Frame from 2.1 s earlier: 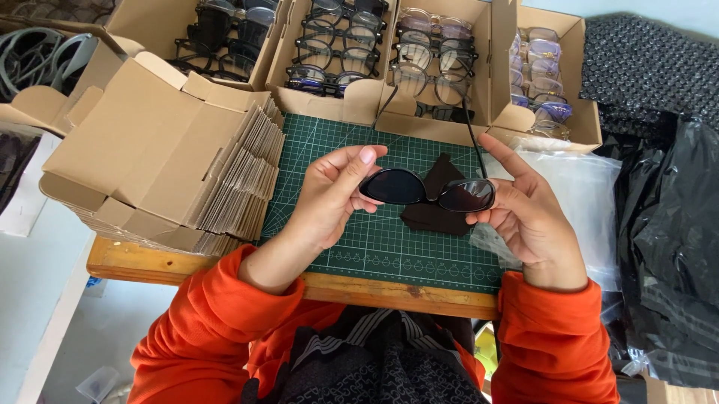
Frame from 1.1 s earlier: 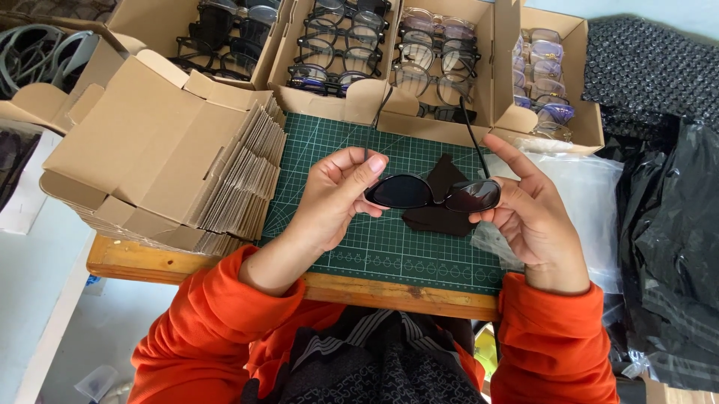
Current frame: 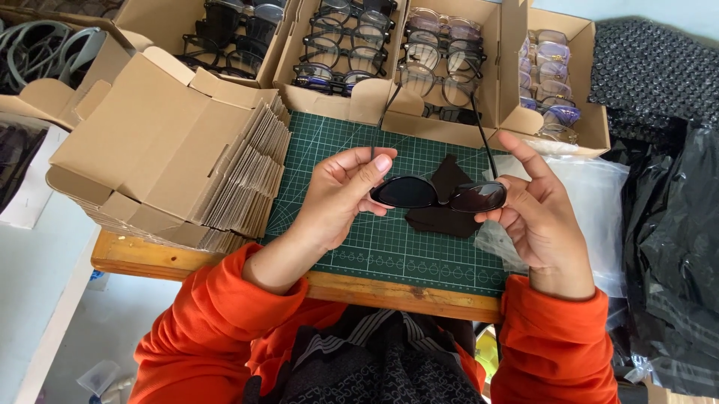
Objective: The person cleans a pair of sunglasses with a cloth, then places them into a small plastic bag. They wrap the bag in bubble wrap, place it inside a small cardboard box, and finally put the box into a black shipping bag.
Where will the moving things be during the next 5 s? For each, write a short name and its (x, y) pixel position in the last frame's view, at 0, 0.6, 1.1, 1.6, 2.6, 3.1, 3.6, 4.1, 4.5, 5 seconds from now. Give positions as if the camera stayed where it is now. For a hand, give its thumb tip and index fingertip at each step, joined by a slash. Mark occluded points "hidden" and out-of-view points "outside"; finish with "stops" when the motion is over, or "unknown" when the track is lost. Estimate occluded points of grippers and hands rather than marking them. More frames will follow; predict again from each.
black sunglasses: (438, 195) (439, 195) (436, 198) (433, 193) (451, 194) (449, 206) (459, 299) (636, 314) (653, 284) (554, 138)
small clear plastic bag: hidden hidden hidden hidden hidden hidden (561, 234) (512, 233) (541, 237) (426, 237)
left hand: (385, 163)/(395, 150) (386, 163)/(394, 147) (382, 162)/(388, 136) (383, 164)/(388, 141) (401, 182)/(408, 175) (409, 192)/(414, 163) (444, 285)/(460, 273) (483, 248)/(510, 247) (529, 232)/(563, 232) (434, 195)/(442, 187)
right hand: (497, 186)/(502, 135) (500, 183)/(510, 132) (495, 180)/(536, 124) (498, 179)/(506, 168) (505, 175)/(494, 156) (452, 191)/(454, 177) (453, 301)/(467, 285) (614, 313)/(660, 309) (617, 292)/(645, 276) (568, 135)/(568, 90)

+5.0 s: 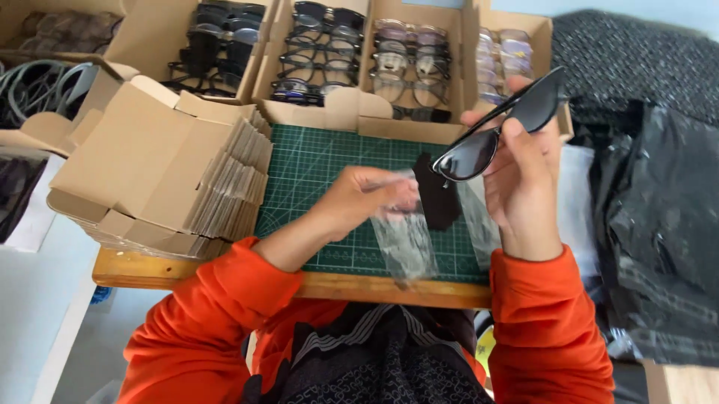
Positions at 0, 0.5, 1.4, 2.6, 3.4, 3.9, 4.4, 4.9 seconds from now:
black sunglasses: (502, 127) (452, 143) (408, 165) (432, 220) (533, 233) (545, 231) (529, 236) (493, 251)
small clear plastic bag: (402, 230) (376, 238) (382, 245) (431, 210) (537, 227) (549, 225) (532, 231) (494, 246)
black bubble wrap sheet: (643, 62) (643, 62) (643, 62) (643, 62) (643, 62) (634, 70) (497, 26) (418, 160)
left hand: (406, 189)/(415, 183) (410, 216)/(396, 215) (409, 203)/(417, 209) (390, 170)/(381, 120) (565, 102)/(553, 114) (550, 74)/(551, 86) (473, 8)/outside (332, 216)/(323, 175)
right hand: (510, 123)/(512, 83) (454, 144)/(460, 108) (399, 177)/(419, 122) (421, 163)/(412, 148) (587, 194)/(579, 191) (590, 195)/(579, 189) (585, 193)/(581, 189) (541, 195)/(533, 195)

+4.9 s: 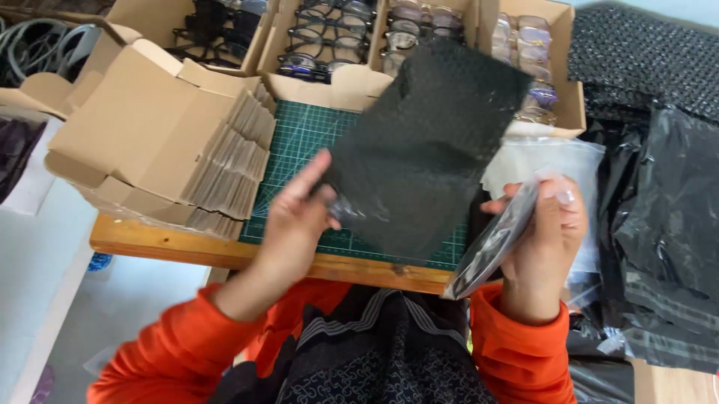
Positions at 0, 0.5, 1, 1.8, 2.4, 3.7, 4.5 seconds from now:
black sunglasses: (494, 244) (386, 244) (372, 238) (376, 240) hidden hidden hidden
small clear plastic bag: (497, 238) (384, 242) (371, 236) (374, 238) hidden hidden hidden
black bubble wrap sheet: (425, 148) (426, 154) (423, 163) (413, 175) (387, 186) (384, 200) (386, 195)
left hand: (332, 198)/(325, 154) (345, 264)/(335, 200) (327, 270)/(332, 220) (331, 263)/(341, 238) (327, 248)/(339, 240) (327, 251)/(332, 221) (344, 228)/(347, 212)
right hand: (550, 188)/(541, 187) (361, 212)/(373, 192) (378, 288)/(381, 238) (383, 292)/(375, 231) (405, 262)/(394, 237) (412, 264)/(417, 248) (397, 244)/(398, 225)

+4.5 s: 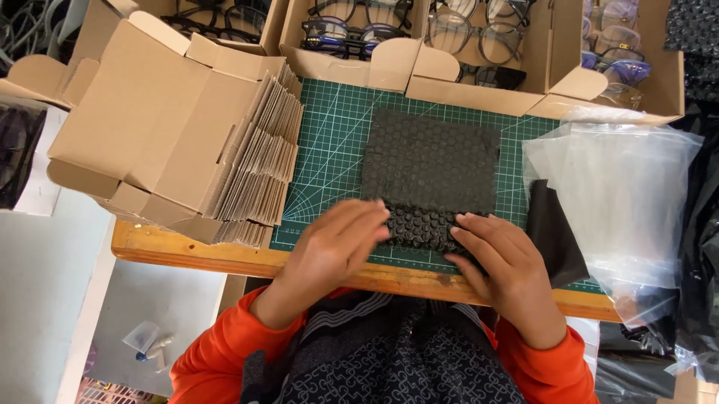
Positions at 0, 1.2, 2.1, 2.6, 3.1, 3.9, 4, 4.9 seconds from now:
black bubble wrap sheet: (430, 189) (409, 232) (389, 236) (397, 238) (442, 229) (526, 212) stops
small folding cardboard box: (163, 118) (163, 118) (148, 128) (135, 110) (382, 153) (408, 195) (409, 196) (405, 221)
left hand: (390, 236)/(394, 219) (393, 253)/(384, 214) (199, 189)/(212, 169) (208, 187)/(186, 171) (332, 279)/(332, 264) (316, 265)/(330, 239) (314, 258)/(331, 241) (316, 277)/(344, 284)
right hand: (448, 251)/(451, 231) (442, 254)/(449, 237) (430, 245)/(432, 223) (428, 245)/(433, 222) (465, 246)/(482, 239) (529, 235)/(518, 219) (505, 264)/(486, 236) (481, 278)/(473, 264)

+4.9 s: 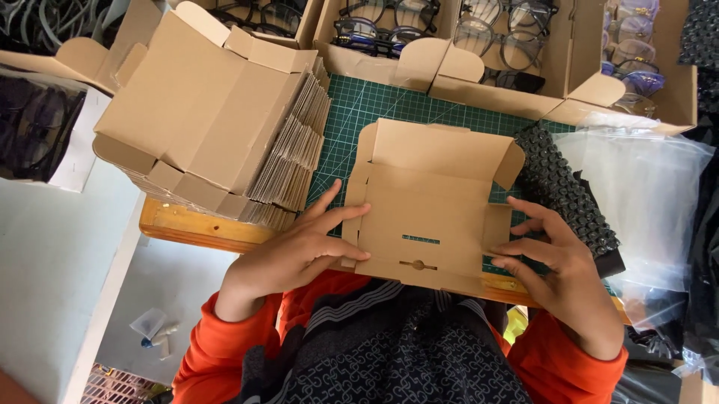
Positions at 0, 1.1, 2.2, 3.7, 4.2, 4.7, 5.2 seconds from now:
black bubble wrap sheet: (564, 191) (564, 191) (564, 191) (423, 215) (428, 221) stops
small folding cardboard box: (429, 204) (431, 207) (436, 191) (435, 187) (436, 192) (440, 206) (438, 214)
left hand: (338, 254)/(367, 262) (387, 255)/(382, 159) (394, 241)/(386, 237) (393, 246)/(391, 185) (392, 244)/(378, 179) (396, 243)/(383, 184) (392, 238)/(381, 187)
right hand: (500, 264)/(493, 250) (446, 277)/(473, 202) (481, 239)/(495, 228) (458, 229)/(449, 205) (483, 216)/(482, 208) (476, 220)/(528, 200) (466, 233)/(489, 212)

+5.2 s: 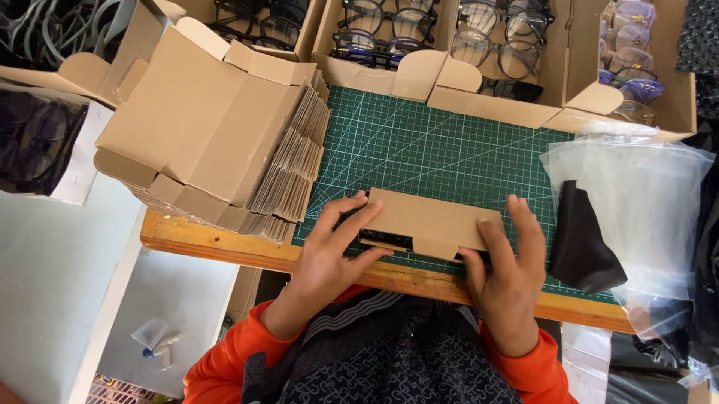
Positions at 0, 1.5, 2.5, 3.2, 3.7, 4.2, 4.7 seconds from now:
small folding cardboard box: (433, 227) (478, 267) outside (666, 329) (613, 318) (598, 345) hidden
black plastic shipping bag: hidden outside outside outside (520, 187) (513, 213) (485, 210)
left hand: (388, 250)/(376, 200) (437, 289)/(473, 269) outside outside (471, 287)/(524, 294) (507, 303)/(549, 263) (530, 333)/(578, 326)
right hand: (461, 245)/(484, 223) (492, 299)/(516, 244) outside (661, 396)/(708, 358) (618, 389)/(687, 345) (619, 385)/(639, 332) (532, 275)/(539, 227)

